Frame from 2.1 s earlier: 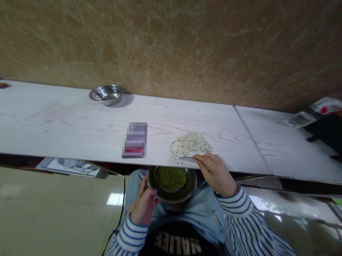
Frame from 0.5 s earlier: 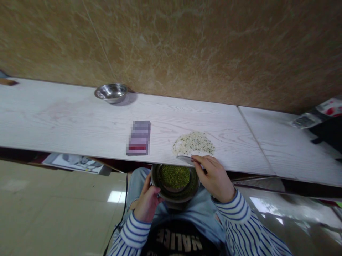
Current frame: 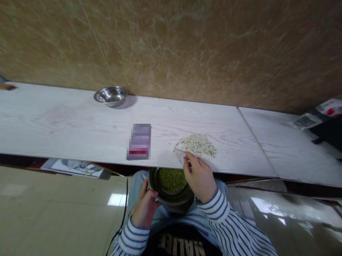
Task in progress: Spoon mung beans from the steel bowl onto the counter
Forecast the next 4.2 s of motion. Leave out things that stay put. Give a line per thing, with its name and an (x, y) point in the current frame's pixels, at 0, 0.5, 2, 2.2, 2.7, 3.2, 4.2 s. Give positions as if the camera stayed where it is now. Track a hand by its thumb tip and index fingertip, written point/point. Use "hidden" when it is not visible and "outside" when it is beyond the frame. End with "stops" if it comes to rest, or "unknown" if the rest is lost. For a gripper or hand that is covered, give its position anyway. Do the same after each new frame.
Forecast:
clear plastic spoon: (182, 154) (191, 150) (180, 160) (181, 160) (183, 160) (181, 162) (177, 162)
right hand: (187, 161)/(184, 153) (197, 154)/(194, 148) (189, 164)/(184, 161) (191, 165)/(187, 162) (192, 165)/(187, 162) (191, 168)/(186, 164) (187, 166)/(182, 162)

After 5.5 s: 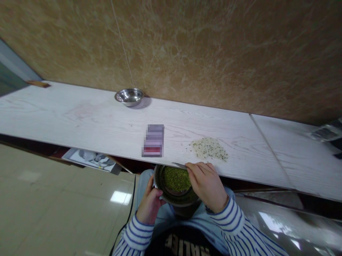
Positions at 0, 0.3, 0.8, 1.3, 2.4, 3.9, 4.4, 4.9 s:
steel bowl of mung beans: (177, 184) (179, 184) (171, 183) (167, 182) (181, 184) (194, 193) (198, 194) (197, 194)
clear plastic spoon: (181, 166) (186, 160) (168, 152) (164, 151) (211, 148) (242, 151) (232, 151) (227, 149)
left hand: (162, 190)/(157, 172) (163, 190)/(158, 172) (154, 191)/(150, 174) (150, 190)/(147, 174) (161, 181)/(159, 170) (178, 192)/(172, 177) (182, 192)/(176, 176) (181, 193)/(175, 177)
right hand: (191, 169)/(185, 166) (194, 164)/(190, 159) (170, 148)/(168, 146) (162, 145)/(160, 143) (213, 153)/(214, 149) (248, 156)/(245, 152) (236, 155)/(234, 151) (229, 154)/(227, 150)

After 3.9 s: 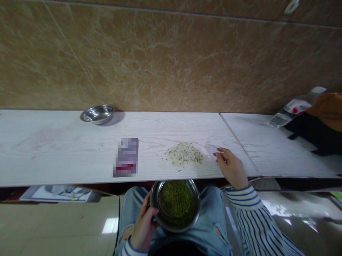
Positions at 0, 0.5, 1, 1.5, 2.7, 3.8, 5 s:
steel bowl of mung beans: (175, 203) (179, 204) (178, 204) (178, 205) (179, 204) (181, 206) (185, 206)
clear plastic spoon: (213, 150) (205, 151) (199, 151) (194, 154) (190, 162) (206, 154) (213, 169)
left hand: (156, 207)/(152, 191) (160, 207)/(156, 190) (159, 208)/(155, 190) (159, 210)/(155, 191) (161, 208)/(157, 191) (163, 211)/(158, 193) (167, 211)/(162, 193)
right hand: (217, 154)/(216, 150) (208, 154)/(207, 151) (201, 155)/(200, 151) (199, 157)/(197, 153) (197, 161)/(192, 159) (213, 158)/(209, 153) (220, 174)/(217, 168)

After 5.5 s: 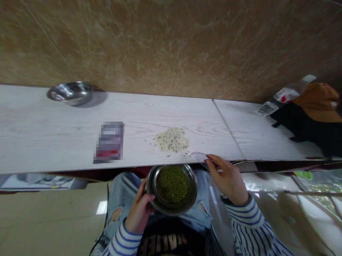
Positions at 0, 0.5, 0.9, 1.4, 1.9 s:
clear plastic spoon: (200, 156) (197, 154) (196, 153) (195, 154) (192, 158)
right hand: (208, 162)/(205, 156) (204, 159)/(201, 153) (203, 156)/(200, 152) (203, 157)/(199, 152) (201, 161)/(196, 157)

